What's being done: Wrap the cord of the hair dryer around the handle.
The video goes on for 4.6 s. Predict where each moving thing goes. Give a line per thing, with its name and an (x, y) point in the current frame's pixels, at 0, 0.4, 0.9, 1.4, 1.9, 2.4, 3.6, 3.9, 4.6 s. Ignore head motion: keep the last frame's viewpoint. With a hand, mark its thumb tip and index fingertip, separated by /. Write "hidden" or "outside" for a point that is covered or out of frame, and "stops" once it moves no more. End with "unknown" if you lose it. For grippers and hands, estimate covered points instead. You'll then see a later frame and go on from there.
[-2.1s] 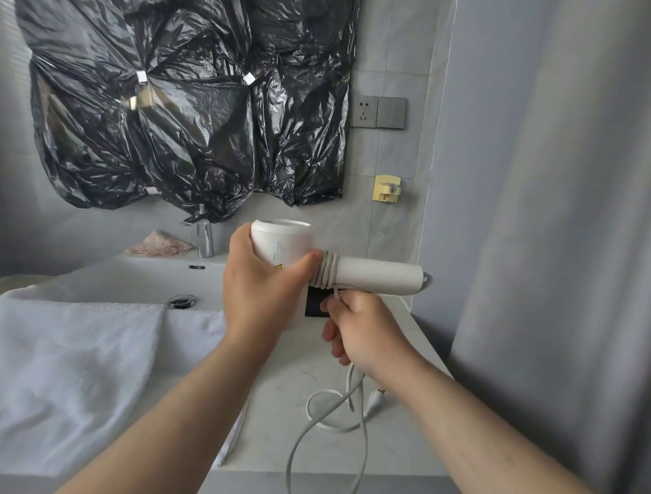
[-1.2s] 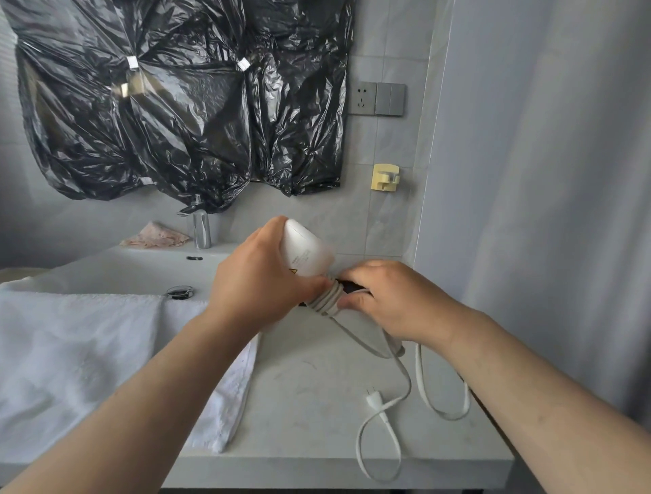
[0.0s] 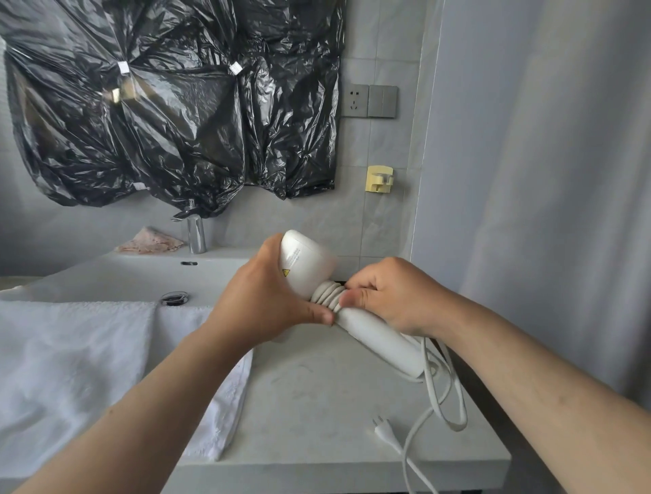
white hair dryer with cord: (328, 296) (325, 312) (326, 305) (322, 277) (328, 262) (331, 258) (319, 283) (320, 288) (332, 299)
left hand: (338, 323)/(295, 239) (328, 322)/(310, 229) (329, 317)/(308, 234) (311, 271)/(297, 231) (319, 248)/(292, 227) (324, 243)/(275, 226) (311, 272)/(269, 231) (318, 275)/(275, 229) (343, 313)/(292, 224)
right hand: (332, 296)/(367, 311) (328, 320)/(374, 323) (342, 297)/(351, 314) (350, 266)/(350, 274) (349, 282)/(354, 287) (344, 261)/(337, 286) (341, 291)/(328, 276) (348, 295)/(342, 290) (345, 294)/(365, 303)

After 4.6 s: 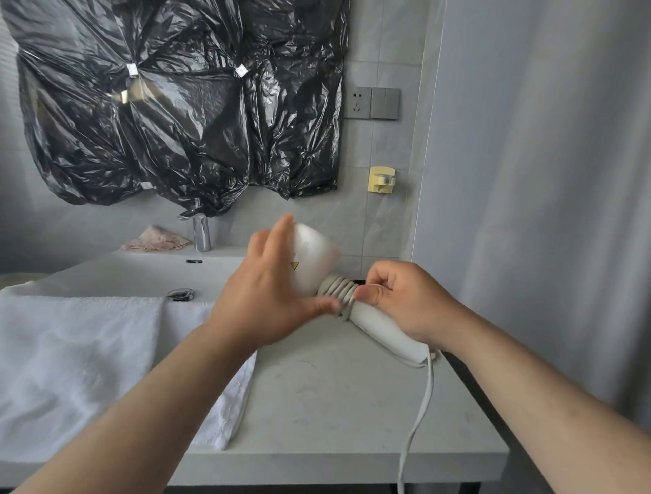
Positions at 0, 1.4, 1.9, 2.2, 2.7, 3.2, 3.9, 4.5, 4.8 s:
white hair dryer with cord: (336, 293) (334, 313) (334, 302) (336, 269) (327, 265) (332, 282) (341, 304) (340, 297) (338, 303)
left hand: (347, 306)/(298, 221) (332, 299)/(318, 242) (327, 284)/(319, 248) (324, 256)/(307, 245) (320, 244)/(278, 232) (331, 262)/(292, 220) (336, 283)/(315, 242) (327, 278)/(312, 261) (324, 282)/(306, 263)
right hand: (348, 288)/(368, 298) (361, 313)/(361, 318) (366, 305)/(362, 305) (360, 294)/(361, 290) (334, 305)/(340, 342) (350, 293)/(362, 306) (360, 312)/(381, 310) (372, 290)/(363, 292) (359, 289)/(338, 304)

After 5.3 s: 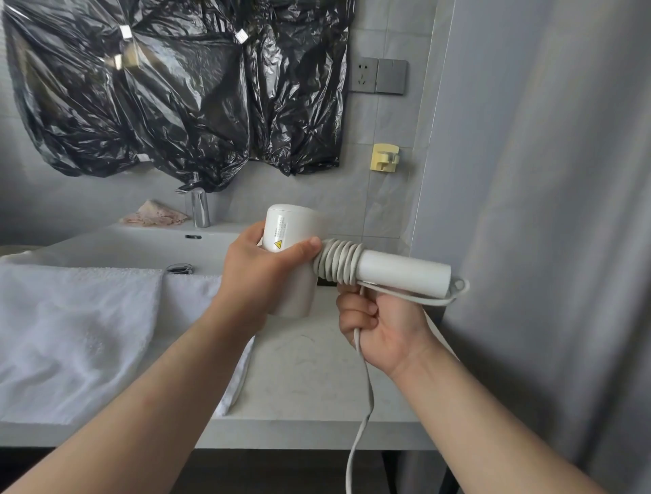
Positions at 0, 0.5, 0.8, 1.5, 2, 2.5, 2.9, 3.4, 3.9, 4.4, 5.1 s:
white hair dryer with cord: (334, 261) (315, 261) (318, 269) (325, 274) (335, 269) (335, 251) (323, 240) (313, 246) (316, 275) (324, 276) (326, 255)
left hand: (318, 241)/(299, 239) (299, 238)/(272, 238) (311, 247)/(277, 236) (315, 255)/(290, 233) (321, 249)/(307, 230) (315, 232)/(305, 228) (303, 222)/(285, 222) (296, 228)/(266, 222) (306, 260)/(281, 233) (312, 258)/(298, 224) (307, 242)/(299, 229)
right hand: (352, 276)/(356, 275) (338, 301)/(325, 300) (353, 279)/(345, 275) (349, 270)/(366, 266) (376, 258)/(376, 257) (375, 238)/(374, 231) (347, 262)/(351, 252) (341, 288)/(332, 301) (358, 281)/(351, 279) (363, 267)/(373, 263) (375, 249)/(371, 248)

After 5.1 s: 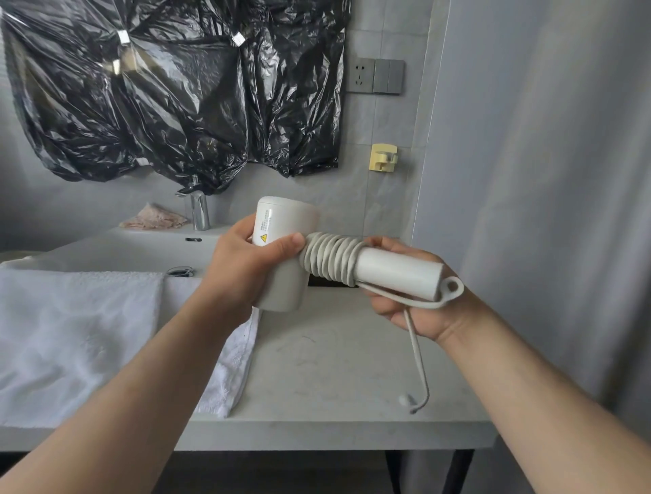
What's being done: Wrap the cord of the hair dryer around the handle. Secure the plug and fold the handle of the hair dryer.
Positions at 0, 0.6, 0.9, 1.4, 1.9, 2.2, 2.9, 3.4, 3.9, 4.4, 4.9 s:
white hair dryer with cord: (324, 256) (318, 241) (317, 240) (322, 249) (324, 254) (321, 261) (323, 269) (322, 285) (327, 335) (330, 350) (331, 346)
left hand: (305, 243)/(297, 231) (297, 228)/(282, 226) (293, 227)/(277, 230) (305, 242)/(279, 246) (314, 251)/(264, 210) (313, 259)/(271, 205) (305, 257)/(288, 225) (303, 277)/(299, 273) (299, 334)/(311, 347) (306, 355)/(291, 338) (327, 367)/(315, 337)
right hand: (373, 249)/(369, 248) (353, 260)/(348, 272) (344, 258)/(349, 280) (348, 241)/(352, 268) (343, 276)/(341, 294) (352, 277)/(354, 290) (363, 256)/(369, 262) (369, 268)/(353, 258) (344, 317)/(329, 305) (334, 313)/(326, 322) (334, 308)/(328, 320)

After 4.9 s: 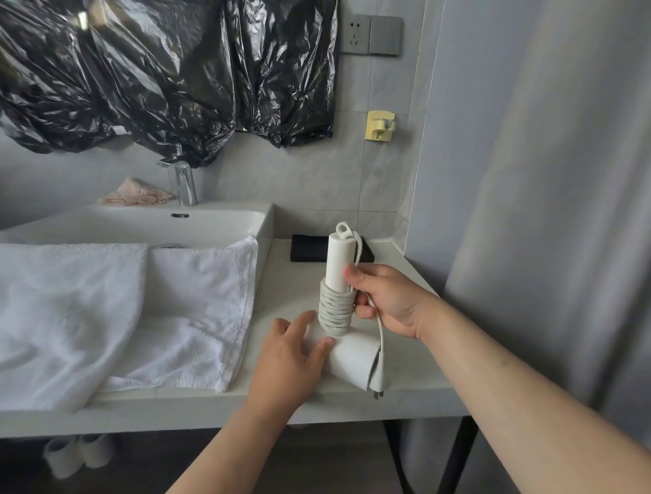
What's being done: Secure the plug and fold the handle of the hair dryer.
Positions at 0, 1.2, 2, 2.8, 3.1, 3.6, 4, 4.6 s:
left hand: (332, 336)/(317, 306) (326, 295)/(330, 292) (327, 306)/(330, 292) (319, 302)/(326, 285) (322, 305)/(327, 297) (324, 306)/(330, 299) (330, 302)/(328, 295) (326, 303)/(323, 294)
right hand: (340, 270)/(333, 284) (382, 336)/(372, 327) (387, 309)/(366, 280) (378, 297)/(358, 265) (357, 295)/(363, 283) (347, 288)/(362, 281) (343, 290)/(359, 279) (338, 294)/(347, 286)

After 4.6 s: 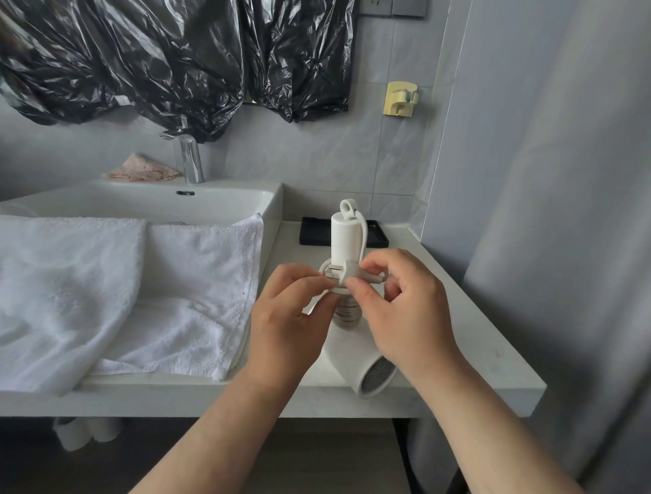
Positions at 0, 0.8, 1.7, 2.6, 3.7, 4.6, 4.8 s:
white hair dryer with cord: (348, 309) (343, 310) (340, 309) (338, 308) (363, 298) (373, 295) (374, 295)
left hand: (336, 289)/(332, 279) (326, 284)/(327, 282) (310, 281)/(324, 268) (301, 260)/(305, 259) (338, 301)/(340, 302) (353, 299)/(346, 301) (354, 301)/(346, 303)
right hand: (350, 279)/(361, 270) (358, 289)/(349, 258) (356, 288)/(338, 258) (349, 287)/(335, 264) (361, 273)/(360, 253) (379, 276)/(367, 251) (378, 278)/(370, 259)

